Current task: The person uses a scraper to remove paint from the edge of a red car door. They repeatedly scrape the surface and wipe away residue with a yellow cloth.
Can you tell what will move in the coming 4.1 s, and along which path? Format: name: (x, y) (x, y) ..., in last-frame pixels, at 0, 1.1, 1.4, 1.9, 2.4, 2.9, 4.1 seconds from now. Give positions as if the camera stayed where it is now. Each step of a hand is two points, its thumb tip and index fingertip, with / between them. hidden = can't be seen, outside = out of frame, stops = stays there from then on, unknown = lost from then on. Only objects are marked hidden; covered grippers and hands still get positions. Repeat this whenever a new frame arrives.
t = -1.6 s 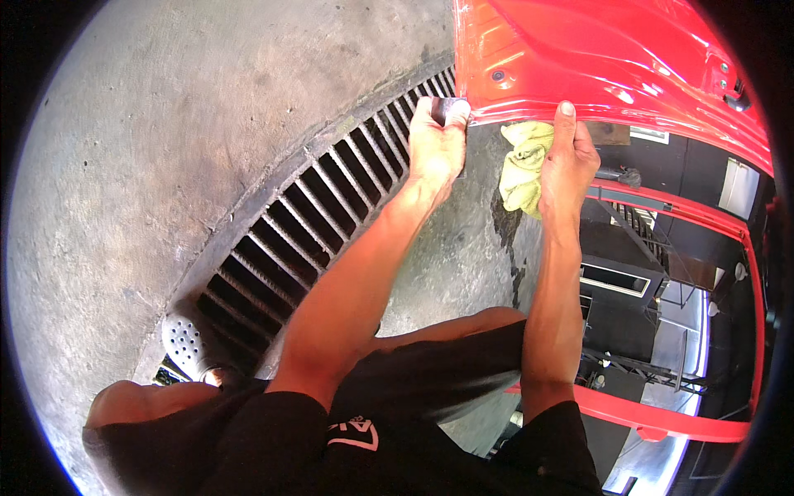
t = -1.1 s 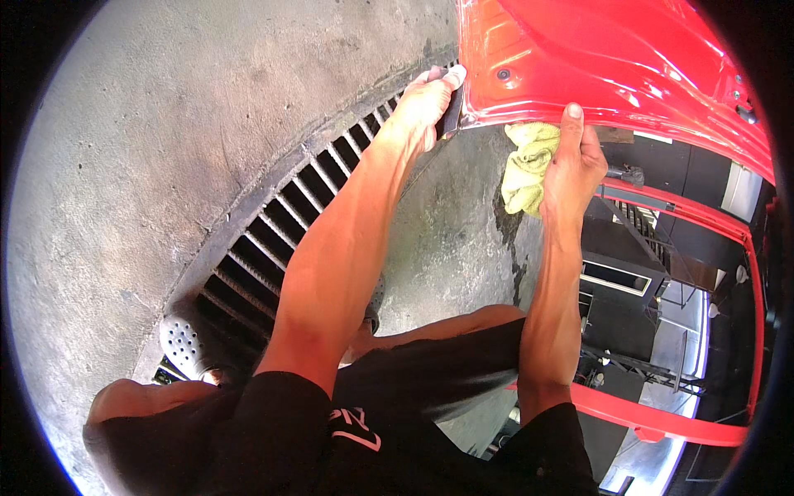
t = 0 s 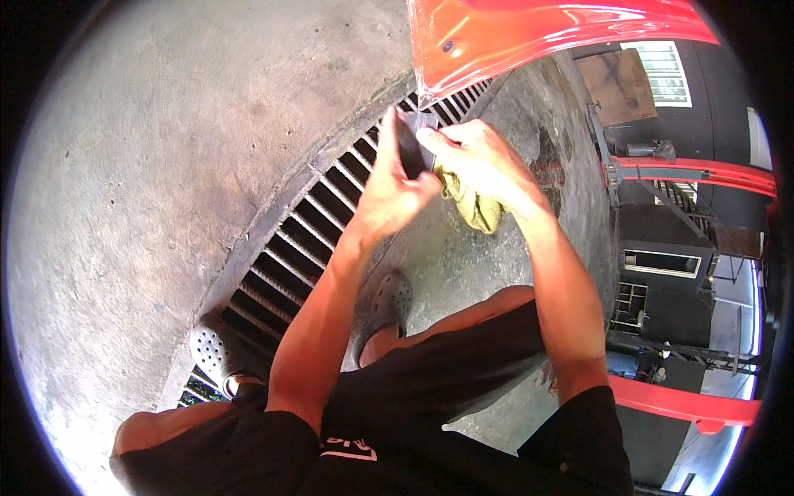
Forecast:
dark gray sandpaper scraper pad: (416, 139) (429, 132) (438, 128) (437, 128) (438, 129) (433, 124) (410, 105)
yellow cloth: (471, 198) (498, 123) (502, 123) (503, 124) (506, 125) (502, 123) (514, 126)
left hand: (432, 177)/(392, 111) (427, 150)/(437, 106) (441, 149)/(441, 100) (435, 138)/(443, 101) (438, 149)/(439, 102) (434, 131)/(443, 96) (428, 101)/(431, 109)
right hand: (428, 137)/(442, 166) (507, 52)/(493, 80) (511, 49)/(506, 89) (519, 55)/(511, 83) (524, 52)/(514, 75) (511, 53)/(503, 79) (530, 51)/(517, 86)

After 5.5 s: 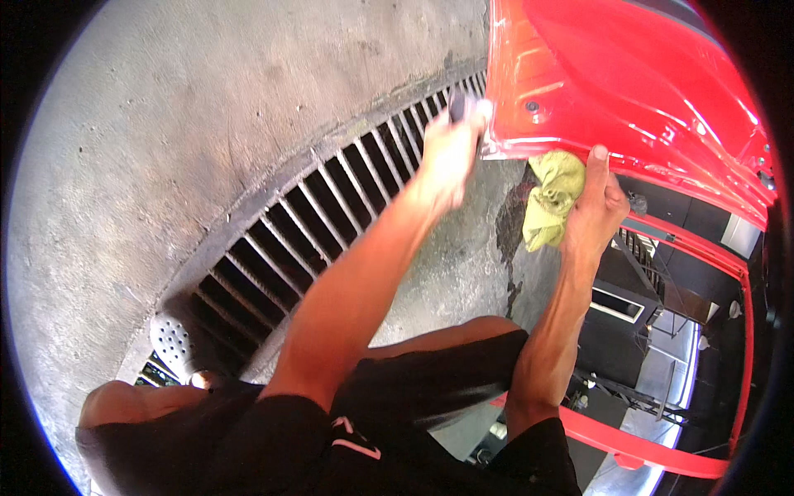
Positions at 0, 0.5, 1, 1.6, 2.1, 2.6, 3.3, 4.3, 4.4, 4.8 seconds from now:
dark gray sandpaper scraper pad: (463, 110) (480, 138) (469, 99) (471, 124) (402, 197) (401, 180) (474, 127) (474, 144) (471, 136) (479, 108)
yellow cloth: (551, 198) (554, 205) (551, 200) (553, 200) (528, 131) (510, 182) (522, 199) (530, 204) (534, 196) (521, 197)
left hand: (487, 110)/(488, 118) (488, 121)/(503, 146) (477, 86)/(508, 111) (473, 116)/(497, 146) (403, 190)/(410, 182) (405, 172)/(414, 163) (491, 131)/(484, 137) (495, 140)/(489, 149) (494, 133)/(487, 140) (505, 127)/(486, 115)
right hand: (599, 151)/(577, 187) (605, 151)/(575, 173) (599, 153)/(571, 178) (602, 150)/(577, 185) (506, 92)/(513, 76) (493, 217)/(491, 198) (595, 158)/(565, 176) (593, 154)/(567, 185) (594, 149)/(566, 178) (589, 138)/(555, 153)

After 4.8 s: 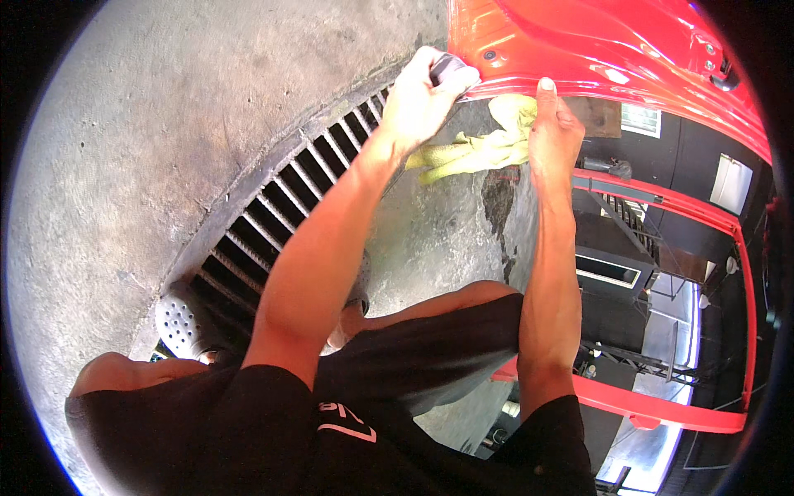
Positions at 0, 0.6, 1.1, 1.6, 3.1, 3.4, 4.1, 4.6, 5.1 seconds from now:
dark gray sandpaper scraper pad: (448, 69) (456, 82) (460, 96) (442, 75) (429, 90) (435, 88) (450, 93) (317, 98) (339, 101)
yellow cloth: (496, 140) (497, 143) (498, 149) (500, 148) (497, 143) (496, 142) (498, 149) (497, 123) (454, 140)
left hand: (474, 82)/(455, 75) (482, 97)/(459, 77) (476, 99)/(467, 75) (462, 82)/(456, 80) (451, 98)/(446, 96) (453, 105)/(450, 99) (481, 109)/(453, 80) (347, 102)/(313, 104) (356, 103)/(331, 100)
right hand: (549, 80)/(521, 98) (541, 83)/(517, 101) (546, 80)/(521, 97) (542, 83)/(519, 103) (546, 82)/(523, 99) (546, 84)/(524, 106) (531, 92)/(517, 104) (495, 94)/(502, 81) (428, 69)/(431, 56)

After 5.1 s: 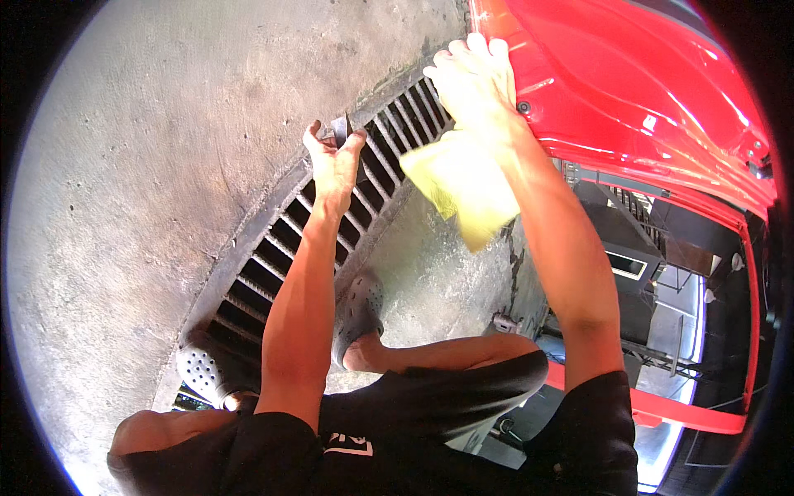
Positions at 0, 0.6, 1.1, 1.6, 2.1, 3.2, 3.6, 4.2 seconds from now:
dark gray sandpaper scraper pad: (340, 130) (352, 134) (445, 149) (456, 154) (453, 125) (433, 93) (376, 133) (481, 140)
yellow cloth: (465, 180) (444, 238) (506, 201) (512, 206) (504, 195) (500, 194) (505, 252) (543, 203)
left hand: (358, 133)/(331, 128) (352, 131)/(361, 124) (473, 142)/(465, 159) (475, 140)/(470, 150) (472, 121)/(473, 129) (449, 83)/(439, 98) (394, 134)/(381, 128) (482, 149)/(463, 124)
right hand: (438, 98)/(441, 83) (464, 208)/(486, 222) (583, 142)/(551, 168) (588, 144)/(552, 170) (585, 143)/(548, 161) (583, 143)/(553, 166) (511, 200)/(519, 190) (606, 152)/(593, 177)

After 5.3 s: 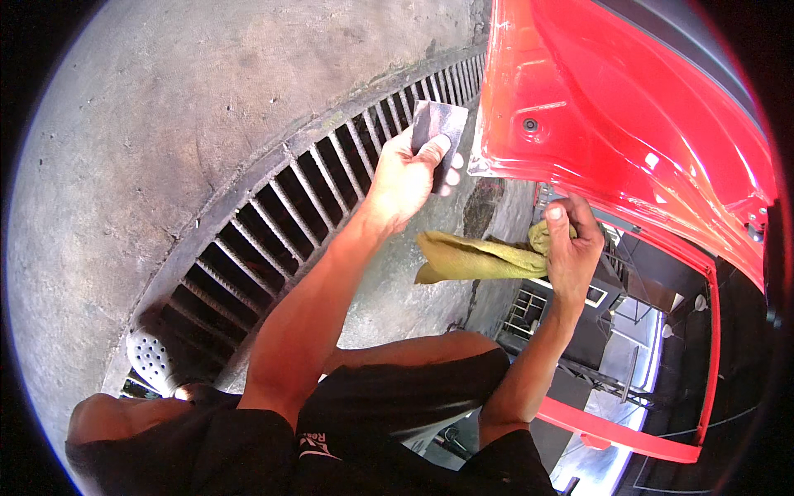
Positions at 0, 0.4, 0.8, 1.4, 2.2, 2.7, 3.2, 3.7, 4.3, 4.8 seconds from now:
dark gray sandpaper scraper pad: (439, 134) (454, 134) (462, 151) (393, 115) (348, 134) (354, 148) (453, 190) (457, 168) (459, 191) (431, 156)
yellow cloth: (486, 257) (497, 216) (499, 212) (468, 284) (407, 224) (408, 262) (469, 288) (550, 276) (560, 283) (540, 300)
left hand: (448, 137)/(457, 140) (478, 137)/(482, 142) (478, 147)/(481, 150) (412, 101)/(408, 123) (371, 131)/(363, 133) (360, 135)/(353, 131) (451, 197)/(465, 168) (471, 196)/(478, 171) (472, 193)/(473, 170) (445, 144)/(446, 147)
right hand: (549, 205)/(557, 187) (572, 178)/(556, 180) (575, 177)/(555, 181) (576, 146)/(592, 158) (445, 217)/(463, 228) (467, 198)/(478, 156) (513, 211)/(515, 200) (575, 185)/(558, 198) (573, 181)/(554, 183) (536, 213)/(539, 194)

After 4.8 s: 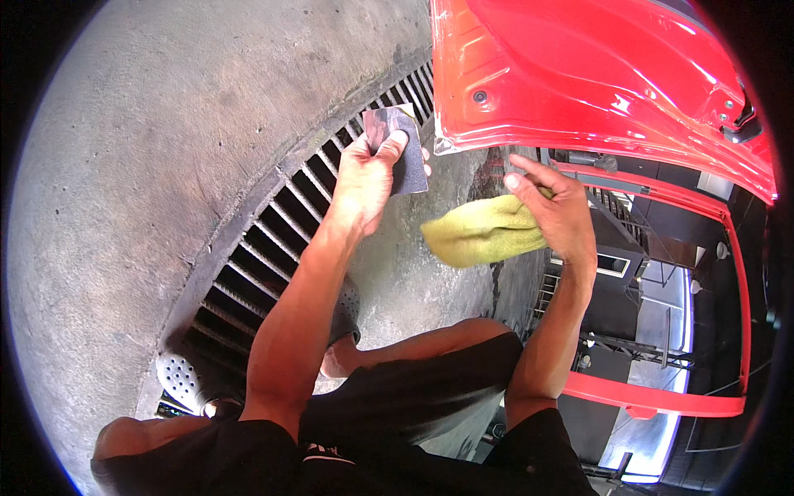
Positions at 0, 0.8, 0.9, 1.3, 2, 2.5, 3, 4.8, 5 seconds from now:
dark gray sandpaper scraper pad: (399, 146) (404, 101) (387, 116) (437, 164) (321, 153) (466, 209) (481, 141) (469, 149) (470, 132)
yellow cloth: (486, 231) (455, 190) (464, 194) (474, 229) (433, 280) (354, 317) stops
left hand: (409, 133)/(413, 136) (409, 104)/(405, 99) (390, 105)/(388, 101) (441, 138)/(438, 132) (316, 145)/(306, 138) (453, 198)/(447, 172) (426, 169)/(434, 155) (453, 178)/(465, 161) (453, 178)/(465, 162)
right hand: (510, 175)/(513, 159) (503, 138)/(499, 146) (500, 147)/(497, 148) (498, 191)/(505, 194) (447, 252)/(440, 243) (459, 192)/(445, 181) (478, 146)/(483, 131) (462, 149)/(472, 136) (463, 140)/(474, 126)

